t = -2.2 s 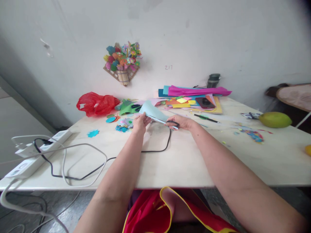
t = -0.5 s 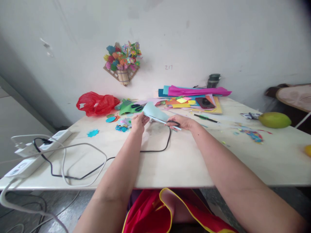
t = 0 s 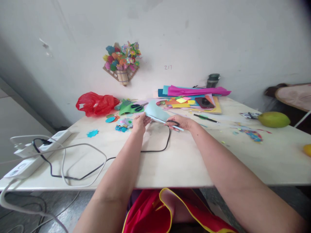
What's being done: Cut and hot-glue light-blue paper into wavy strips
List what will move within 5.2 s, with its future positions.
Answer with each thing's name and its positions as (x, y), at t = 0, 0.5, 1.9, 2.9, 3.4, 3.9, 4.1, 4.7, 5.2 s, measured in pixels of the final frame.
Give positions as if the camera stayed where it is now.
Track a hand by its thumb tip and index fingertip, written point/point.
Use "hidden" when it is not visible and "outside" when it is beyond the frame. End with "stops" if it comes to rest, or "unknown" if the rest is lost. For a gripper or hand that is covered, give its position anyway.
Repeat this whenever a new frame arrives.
left hand: (146, 113)/(145, 114) (146, 113)/(145, 114) (146, 113)/(145, 115) (148, 113)/(147, 114) (147, 114)/(147, 114) (148, 115)/(148, 114) (151, 115)/(152, 115) (153, 115)/(153, 115) (155, 116)/(154, 117)

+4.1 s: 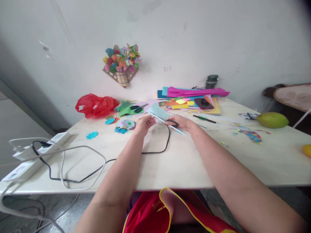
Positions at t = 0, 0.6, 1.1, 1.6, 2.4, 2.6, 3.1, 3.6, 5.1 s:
narrow light-blue paper strip: (166, 123) (166, 123) (169, 124) (170, 125) (170, 125) (170, 125) (170, 126) (171, 126) (173, 128)

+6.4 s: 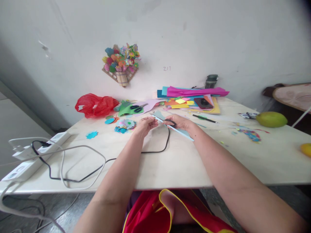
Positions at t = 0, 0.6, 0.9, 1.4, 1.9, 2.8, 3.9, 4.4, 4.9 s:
light-blue paper sheet: (160, 116) (176, 122) stops
narrow light-blue paper strip: (173, 127) (152, 135) (147, 135) (147, 131) (148, 130) (151, 126) (186, 110) hidden hidden
black-handled scissors: (167, 121) (168, 119) (167, 118) (172, 116) (173, 122) (176, 122) stops
left hand: (155, 118)/(155, 119) (153, 118)/(154, 117) (151, 115)/(150, 116) (149, 115)/(148, 113) (147, 115)/(147, 113) (136, 115)/(136, 115) (138, 116)/(138, 115) (147, 115)/(147, 115) (154, 116)/(156, 118)
right hand: (162, 123)/(169, 125) (163, 120)/(167, 123) (165, 117)/(164, 121) (169, 119)/(173, 119) (175, 121)/(175, 120) (151, 128)/(154, 131) (185, 110)/(185, 113) unknown

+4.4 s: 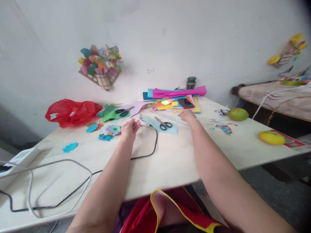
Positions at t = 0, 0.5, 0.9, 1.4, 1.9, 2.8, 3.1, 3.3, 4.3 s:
light-blue paper sheet: (161, 125) (161, 125) (161, 125) (161, 125) (161, 125) (153, 120) (158, 124) (162, 126) (161, 120)
black-handled scissors: (163, 124) (162, 124) (162, 122) (181, 112) (181, 115) (184, 117) stops
left hand: (134, 119)/(134, 119) (141, 120)/(143, 121) (150, 125)/(150, 125) (157, 131)/(153, 123) (154, 133)/(155, 124) (146, 134)/(148, 123) (148, 129)/(148, 121) (150, 127)/(149, 121) (143, 132)/(146, 127)

